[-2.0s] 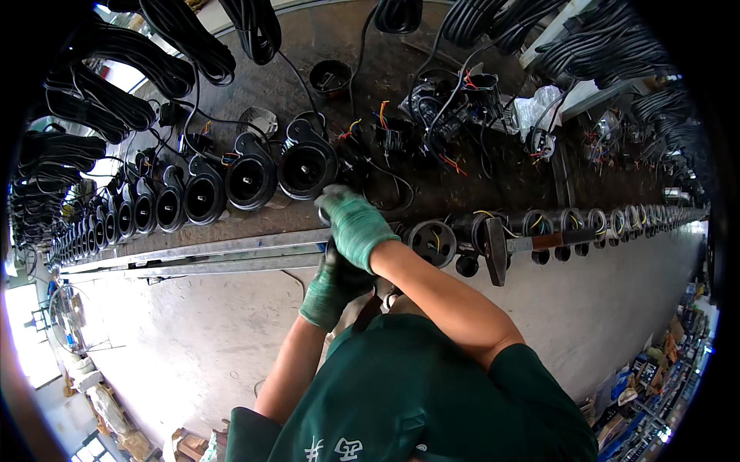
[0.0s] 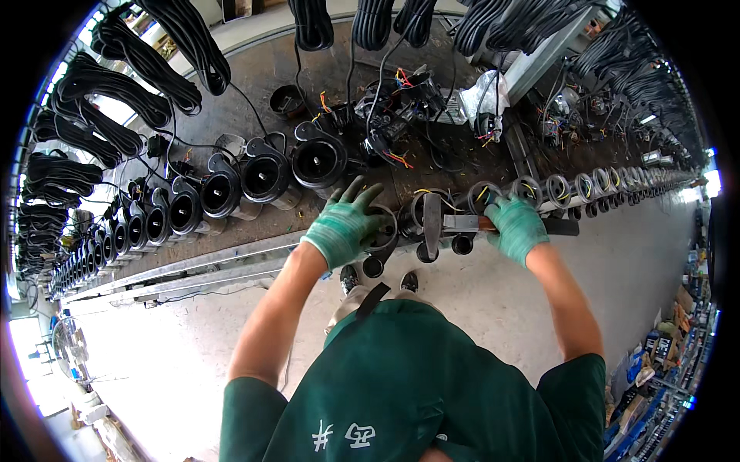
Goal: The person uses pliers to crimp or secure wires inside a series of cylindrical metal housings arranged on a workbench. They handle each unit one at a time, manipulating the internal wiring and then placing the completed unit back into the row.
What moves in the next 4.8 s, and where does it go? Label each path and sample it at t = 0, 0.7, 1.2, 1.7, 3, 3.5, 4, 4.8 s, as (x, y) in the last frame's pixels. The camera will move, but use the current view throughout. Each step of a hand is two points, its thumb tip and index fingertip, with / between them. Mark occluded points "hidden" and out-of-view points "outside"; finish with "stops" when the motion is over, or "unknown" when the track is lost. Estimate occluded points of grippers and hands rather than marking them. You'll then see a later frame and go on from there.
steel hammer with dark handle: (468, 223) (435, 280) (410, 260) (408, 258) (447, 257) (515, 211) (518, 204) (518, 204)
steel pump housing with black base: (376, 228) (376, 228) (376, 228) (376, 228) (376, 231) (369, 234) (368, 178) (369, 177)
left hand: (369, 238)/(387, 217) (386, 218)/(393, 210) (394, 211)/(406, 203) (393, 212)/(411, 204) (378, 224)/(387, 194) (394, 252)/(351, 221) (389, 199)/(361, 178) (379, 189)/(362, 174)
right hand: (494, 232)/(489, 210) (438, 305)/(449, 304) (410, 287)/(425, 283) (407, 285)/(423, 282) (456, 277)/(466, 265) (532, 223)/(530, 203) (393, 244)/(388, 236) (374, 241)/(371, 229)

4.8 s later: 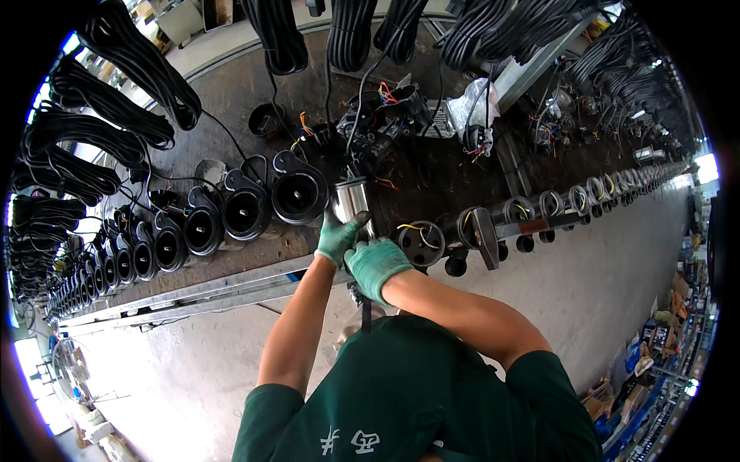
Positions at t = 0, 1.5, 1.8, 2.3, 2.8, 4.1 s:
steel hammer with dark handle: (511, 230) (511, 230) (504, 231) (504, 261) (459, 258) (462, 254)
steel pump housing with black base: (351, 204) (355, 178) stops
left hand: (363, 214)/(345, 197) (353, 196)/(345, 190) (410, 248)/(414, 211) (406, 229)/(405, 216) (407, 219)/(411, 212) (409, 216)/(411, 210)
right hand: (360, 271)/(357, 258) (511, 222)/(495, 203) (523, 239)/(513, 217) (504, 273)/(512, 258) (462, 278)/(473, 261) (457, 274)/(468, 254)

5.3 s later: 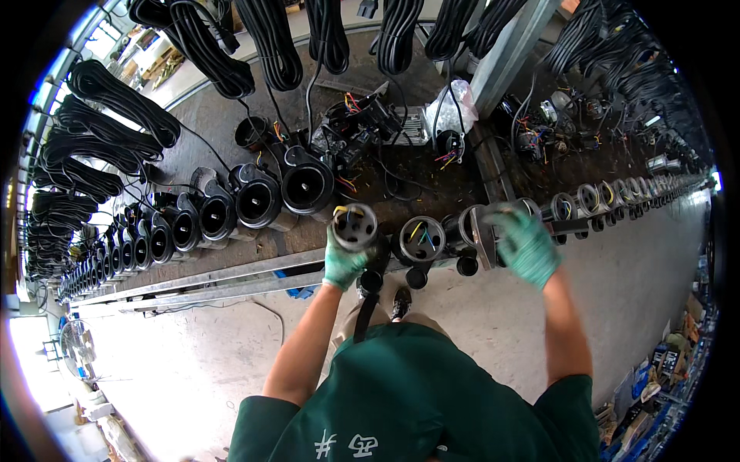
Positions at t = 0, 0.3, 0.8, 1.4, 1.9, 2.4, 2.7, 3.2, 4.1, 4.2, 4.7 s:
steel hammer with dark handle: (509, 232) (509, 232) (509, 232) (509, 232) (509, 232) (509, 232) (509, 232) (509, 232) (509, 238) (517, 252) (506, 275)
steel pump housing with black base: (354, 226) (358, 193) (355, 194) (367, 239) (365, 182) (371, 181) (373, 182) (363, 185) stops
left hand: (377, 249)/(347, 216) (375, 210)/(351, 195) (369, 209)/(357, 199) (359, 238)/(377, 240) (365, 194)/(365, 192) (369, 192)/(369, 188) (371, 192)/(371, 189) (323, 200)/(333, 209) (415, 246)/(415, 215) (423, 249)/(431, 219) (414, 240)/(423, 223)
right hand: (494, 241)/(482, 224) (376, 263)/(374, 246) (362, 264)/(361, 246) (354, 212)/(351, 186) (372, 196)/(375, 177) (392, 216)/(383, 197) (398, 212)/(389, 202) (469, 212)/(461, 190) (525, 252)/(528, 231) (524, 263)/(526, 246) (504, 293)/(507, 294)

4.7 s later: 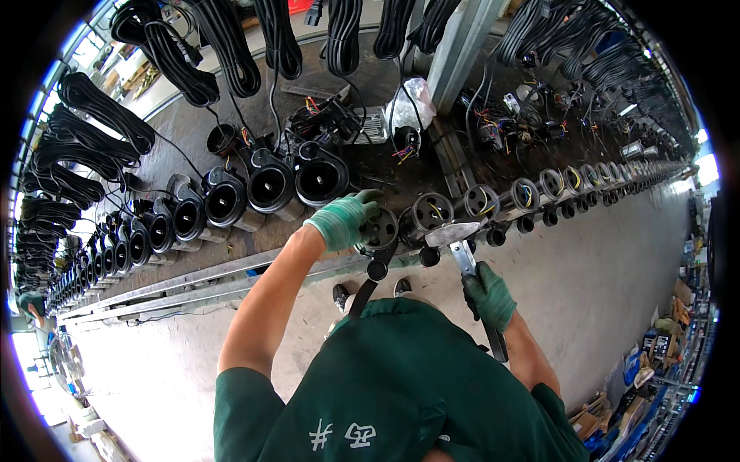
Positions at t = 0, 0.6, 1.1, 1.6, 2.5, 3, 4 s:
steel hammer with dark handle: (466, 261) (427, 239) (431, 235) (414, 239) (448, 229) (506, 202) (510, 204)
steel pump housing with black base: (377, 229) (377, 229) (377, 229) (377, 229) (374, 228) (373, 228) (369, 180)
left hand: (371, 231)/(379, 215) (369, 211)/(375, 203) (372, 207)/(377, 201) (374, 208)/(379, 200) (368, 210)/(372, 199) (376, 232)/(357, 202) (386, 194)/(367, 181)
right hand: (464, 279)/(468, 281) (427, 266)/(437, 252) (422, 258)/(435, 241) (420, 257)/(433, 232) (459, 240)/(466, 225) (519, 213)/(514, 193) (380, 245)/(374, 233)

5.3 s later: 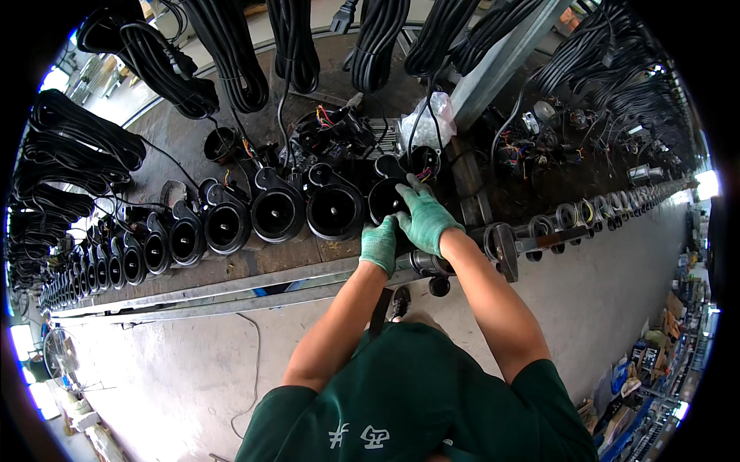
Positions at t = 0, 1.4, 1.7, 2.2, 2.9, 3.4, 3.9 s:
steel hammer with dark handle: (530, 245) (524, 272) (505, 301) (484, 288) (476, 279) (484, 280) (478, 278)
left hand: (394, 215)/(388, 203) (441, 255)/(453, 241) (447, 242)/(450, 235) (451, 233)/(460, 228) (454, 232)/(463, 228) stops
right hand: (401, 215)/(402, 185) (536, 288)/(542, 277) (505, 321)/(510, 322) (477, 314)/(488, 313) (475, 308)/(487, 307) (477, 304)/(490, 304) (482, 304)/(491, 298)

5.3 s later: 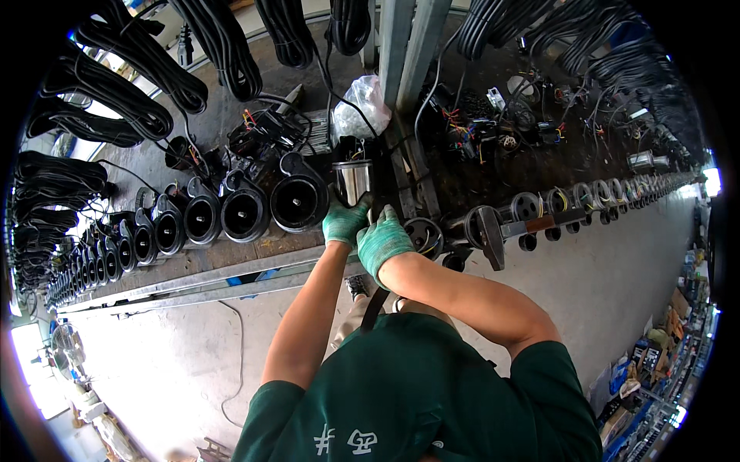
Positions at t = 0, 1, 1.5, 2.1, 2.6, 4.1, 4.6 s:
steel hammer with dark handle: (518, 229) (518, 229) (518, 229) (518, 229) (512, 232) (463, 251) (450, 258)
steel pump housing with black base: (354, 187) (353, 221) (358, 186) stops
left hand: (371, 196)/(345, 187) (361, 231)/(348, 217) (373, 197)/(357, 182) (353, 198)/(344, 190) (421, 262)/(416, 239) (399, 244)/(398, 229) (403, 242)/(404, 232)
right hand: (374, 253)/(371, 237) (345, 180)/(347, 162) (394, 187)/(388, 160) (534, 234)/(522, 207) (526, 244)/(530, 226) (465, 273)/(477, 258) (456, 279)/(467, 270)

